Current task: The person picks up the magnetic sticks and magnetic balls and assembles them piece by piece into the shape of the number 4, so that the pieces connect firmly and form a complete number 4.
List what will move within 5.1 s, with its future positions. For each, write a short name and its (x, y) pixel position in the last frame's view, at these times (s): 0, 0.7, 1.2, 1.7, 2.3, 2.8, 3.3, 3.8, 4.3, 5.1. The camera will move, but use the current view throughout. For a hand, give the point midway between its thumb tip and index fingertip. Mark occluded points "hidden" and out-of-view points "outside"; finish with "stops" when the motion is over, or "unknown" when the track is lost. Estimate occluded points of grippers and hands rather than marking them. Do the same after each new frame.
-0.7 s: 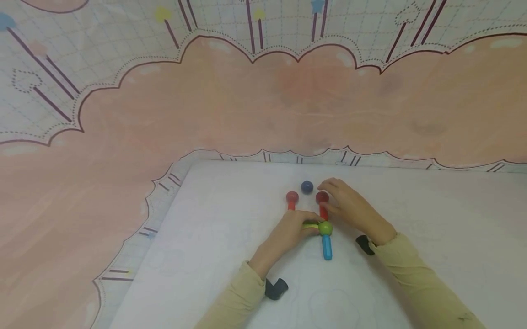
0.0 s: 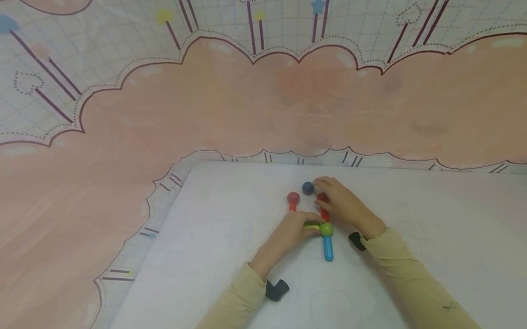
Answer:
dark blue magnetic ball: (308, 188) (308, 188) (310, 193) (309, 192) (312, 191) (317, 192) (323, 196) (329, 202) (335, 210) (340, 224)
right hand: (308, 194) (304, 191) (303, 194) (303, 193) (306, 192) (310, 194) (316, 199) (322, 205) (327, 212) (333, 227)

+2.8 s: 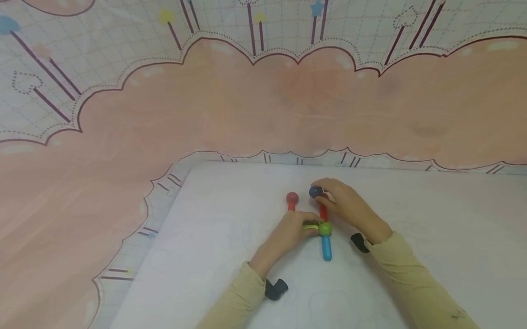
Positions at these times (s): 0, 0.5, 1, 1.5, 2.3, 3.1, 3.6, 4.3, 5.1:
dark blue magnetic ball: (315, 192) (322, 196) (328, 201) (334, 209) (339, 224) (341, 235) (339, 241) (338, 255) (332, 265)
right hand: (309, 194) (315, 199) (320, 205) (326, 212) (332, 227) (334, 237) (331, 243) (330, 258) (324, 269)

